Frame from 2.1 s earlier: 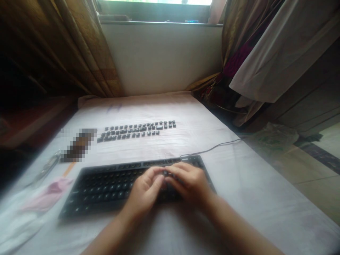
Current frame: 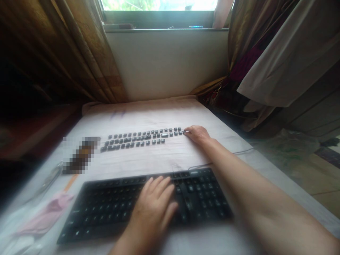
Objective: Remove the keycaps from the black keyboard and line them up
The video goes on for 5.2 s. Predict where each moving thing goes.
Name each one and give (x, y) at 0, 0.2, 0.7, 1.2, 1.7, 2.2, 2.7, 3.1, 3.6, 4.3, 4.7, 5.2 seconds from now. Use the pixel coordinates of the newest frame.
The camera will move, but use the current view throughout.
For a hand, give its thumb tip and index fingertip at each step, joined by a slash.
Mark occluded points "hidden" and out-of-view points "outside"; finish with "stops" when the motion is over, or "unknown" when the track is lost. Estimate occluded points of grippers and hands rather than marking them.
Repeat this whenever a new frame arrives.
wire keycap puller with black handle: (177, 182) (177, 182) (177, 182) (177, 182) (185, 190) (234, 165) (223, 169) (228, 168) (230, 166) (220, 170) (216, 175) (202, 169)
left hand: (170, 203)/(174, 187) (170, 202)/(175, 187) (171, 201)/(175, 187) (171, 201)/(175, 187) (170, 199)/(174, 186) (170, 200)/(174, 186) (170, 200)/(175, 186) (171, 199)/(175, 186) (178, 225)/(176, 185) (172, 221)/(169, 180) (174, 222)/(170, 179) unknown
right hand: (186, 133)/(184, 132) (186, 133)/(184, 131) (192, 138)/(189, 138) (183, 187)/(185, 186) (184, 193)/(181, 189) (221, 166)/(222, 159) (209, 170)/(211, 170) (214, 169)/(215, 169) (217, 165)/(218, 167) (210, 167)/(212, 170) (206, 173)/(206, 175) (199, 171)/(199, 175)

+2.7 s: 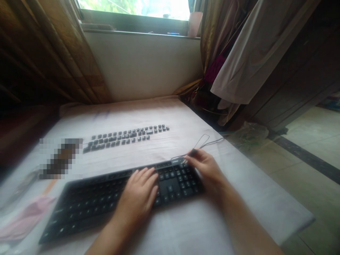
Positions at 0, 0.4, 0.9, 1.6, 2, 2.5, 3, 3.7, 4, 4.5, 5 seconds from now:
wire keycap puller with black handle: (193, 153) (196, 151) (200, 151) (193, 155) (190, 159) (180, 157) (186, 158) (195, 153) (188, 158) (177, 185) (177, 180)
black keycap: hidden hidden hidden hidden hidden hidden hidden hidden (172, 168) (160, 183) (158, 180)
left hand: (154, 187)/(158, 175) (154, 186)/(158, 175) (162, 207)/(159, 174) (157, 205)/(153, 171) (158, 206)/(154, 170) unknown
right hand: (185, 156)/(187, 157) (187, 154)/(190, 155) (190, 151)/(193, 154) (186, 154)/(188, 157) (182, 160)/(183, 162) (178, 159)/(178, 162) (180, 161)/(181, 161) (184, 156)/(188, 157) (176, 163)/(180, 163) (164, 184)/(162, 186) (170, 172)/(163, 168)

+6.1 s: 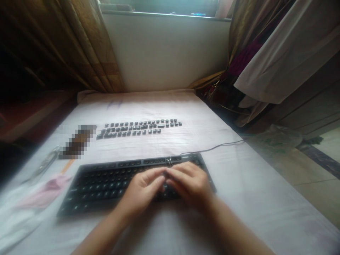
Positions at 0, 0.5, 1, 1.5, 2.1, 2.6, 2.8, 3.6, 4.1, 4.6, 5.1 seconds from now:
wire keycap puller with black handle: (170, 164) (170, 164) (170, 164) (170, 164) (170, 164) (170, 164) (170, 164) (172, 165) (171, 162) (206, 138) (218, 147)
black keycap: (166, 176) (171, 174) (192, 146) (186, 123) stops
left hand: (164, 178)/(169, 169) (164, 185)/(171, 166) (156, 176)/(162, 159) (156, 176)/(164, 165) (156, 176)/(164, 165) (153, 175)/(161, 164) (151, 172)/(158, 163) (142, 196)/(146, 183) (142, 196)/(147, 183) (142, 197)/(148, 184) (147, 202)/(153, 187)
right hand: (170, 179)/(165, 171) (173, 175)/(169, 171) (192, 148)/(189, 146) (187, 124)/(186, 124) (185, 124)/(183, 123) (196, 128)/(194, 126) (200, 131)/(198, 130) (178, 174)/(169, 172) (173, 165)/(176, 170) (198, 149)/(199, 151) (208, 151)/(205, 154)

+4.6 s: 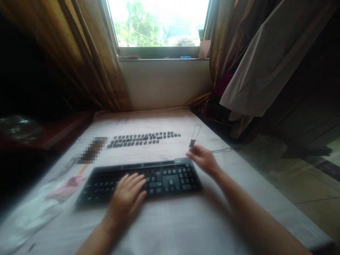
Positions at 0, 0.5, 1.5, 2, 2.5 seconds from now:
wire keycap puller with black handle: (192, 144) (202, 152) (200, 159) (196, 161) (196, 163)
left hand: (141, 191)/(146, 181) (145, 196)/(150, 183) (160, 197)/(160, 168) stops
right hand: (186, 153)/(188, 155) (192, 153)/(193, 157) (190, 160)/(189, 162) (186, 161)/(186, 165) (187, 161)/(186, 165)

